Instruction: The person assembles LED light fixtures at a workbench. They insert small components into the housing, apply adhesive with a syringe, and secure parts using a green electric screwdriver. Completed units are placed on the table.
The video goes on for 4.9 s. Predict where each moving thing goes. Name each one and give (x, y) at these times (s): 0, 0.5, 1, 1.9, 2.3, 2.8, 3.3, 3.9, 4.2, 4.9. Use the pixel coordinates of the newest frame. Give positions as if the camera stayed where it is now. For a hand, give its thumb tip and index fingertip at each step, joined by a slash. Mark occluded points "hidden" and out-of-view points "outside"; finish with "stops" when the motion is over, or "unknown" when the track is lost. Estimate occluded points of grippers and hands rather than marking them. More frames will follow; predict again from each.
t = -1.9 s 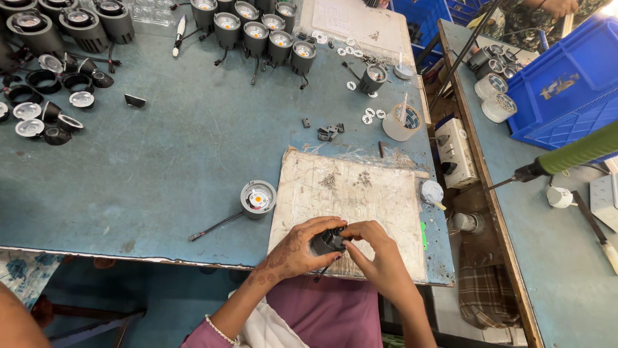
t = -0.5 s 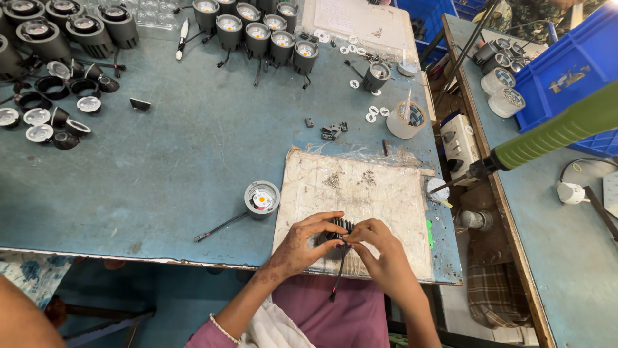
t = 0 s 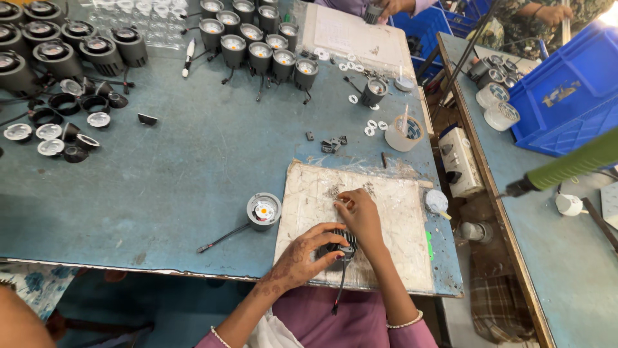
right hand: (338, 205)/(341, 199) (355, 210)/(357, 205) (364, 242)/(365, 233) (353, 250)/(352, 242) (343, 219)/(338, 211) (310, 207)/(307, 202) (338, 213)/(338, 208) (353, 239)/(351, 236) (349, 245)/(346, 240) (349, 242)/(345, 240)

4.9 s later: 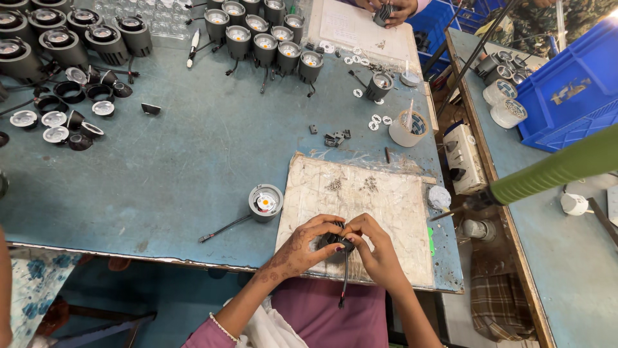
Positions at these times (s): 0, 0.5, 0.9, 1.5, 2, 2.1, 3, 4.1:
green electric screwdriver: (562, 166) (562, 166) (562, 166) (518, 146) (494, 140) (492, 140) (462, 121) (441, 112)
right hand: (349, 236)/(345, 234) (349, 253)/(343, 237) (534, 166)/outside (441, 164)/(452, 162) (421, 160)/(430, 165) (419, 160)/(428, 165) (399, 163)/(411, 154) (378, 156)/(387, 160)

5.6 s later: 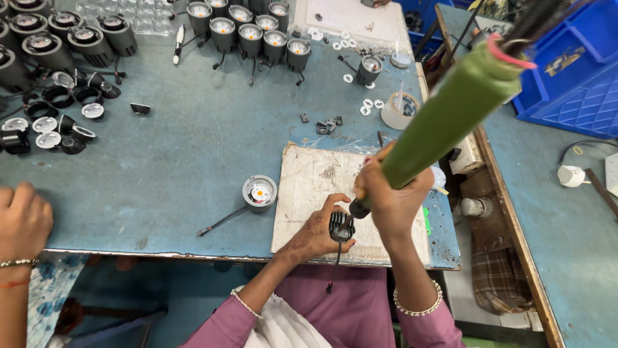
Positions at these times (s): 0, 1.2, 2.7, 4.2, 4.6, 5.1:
grey LED light housing with cable: (341, 226) (339, 220) (194, 153) (176, 144) stops
green electric screwdriver: (442, 121) (480, 132) (599, 106) stops
grey LED light housing with cable: (368, 71) (368, 71) (368, 71) (370, 55) (389, 78) (328, 256)
left hand: (353, 244)/(347, 198) (354, 241)/(347, 199) (212, 159)/(200, 132) (375, 64)/(373, 26) (377, 102)/(393, 48) (318, 271)/(335, 225)
right hand: (369, 160)/(377, 165) (390, 167)/(406, 157) (380, 206)/(393, 198) (363, 211)/(361, 211) (367, 201)/(365, 199) (355, 245)/(358, 230)

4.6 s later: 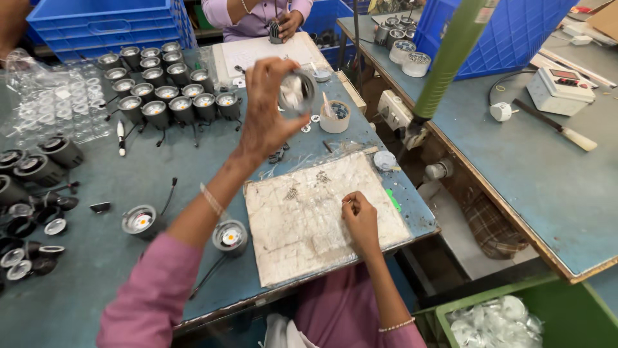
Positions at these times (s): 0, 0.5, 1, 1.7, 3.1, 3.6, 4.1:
grey LED light housing with cable: (295, 93) (314, 262) (317, 263) (320, 256) (315, 236) stops
left hand: (306, 115)/(294, 68) (318, 285)/(316, 235) (313, 287)/(334, 244) (331, 279)/(330, 232) outside unknown
right hand: (345, 203)/(344, 202) (345, 247)/(342, 232) (333, 277)/(327, 270) (339, 252)/(333, 246) (328, 233)/(326, 212) (323, 232)/(321, 216) (329, 242)/(322, 232)

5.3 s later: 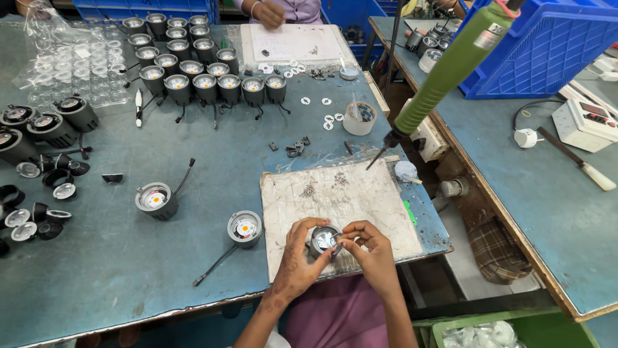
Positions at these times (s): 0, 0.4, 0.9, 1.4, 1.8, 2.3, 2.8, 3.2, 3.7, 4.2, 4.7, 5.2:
white plastic LED holder ring: (328, 126) (328, 126) (328, 126) (328, 126) (328, 126) (328, 126) (328, 126) (328, 126) (330, 152) (332, 237) stops
left hand: (330, 251)/(324, 224) (330, 250)/(339, 231) (328, 244)/(330, 239) (329, 243)/(330, 230) (323, 245)/(326, 238) (326, 244)/(326, 238) (326, 241)/(324, 238) (327, 242)/(324, 242) (327, 247)/(324, 244) (324, 241)/(326, 237) stops
right hand: (342, 242)/(344, 231) (342, 244)/(342, 234) (343, 244)/(340, 238) (343, 240)/(340, 233) (342, 243)/(338, 237) (341, 247)/(339, 239) (344, 177)/(340, 171) (311, 119)/(325, 117) (338, 148)/(333, 149) (342, 235)/(336, 228) stops

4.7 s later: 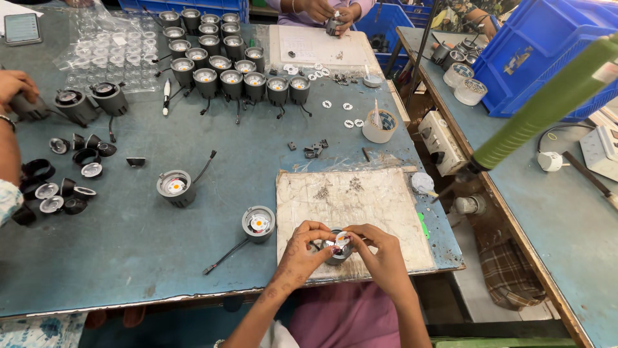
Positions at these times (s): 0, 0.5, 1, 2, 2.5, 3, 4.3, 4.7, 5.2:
left hand: (334, 249)/(337, 239) (334, 246)/(334, 240) (333, 241)/(331, 237) (337, 240)/(335, 236) (338, 241)/(334, 236) (335, 241)/(334, 235) (340, 243)/(336, 219) stops
right hand: (350, 236)/(345, 229) (348, 239)/(344, 230) (349, 243)/(344, 236) (353, 242)/(350, 240) (351, 243)/(349, 241) (349, 243)/(347, 241) (355, 253)/(350, 246) (352, 249)/(353, 238) (351, 243)/(348, 238)

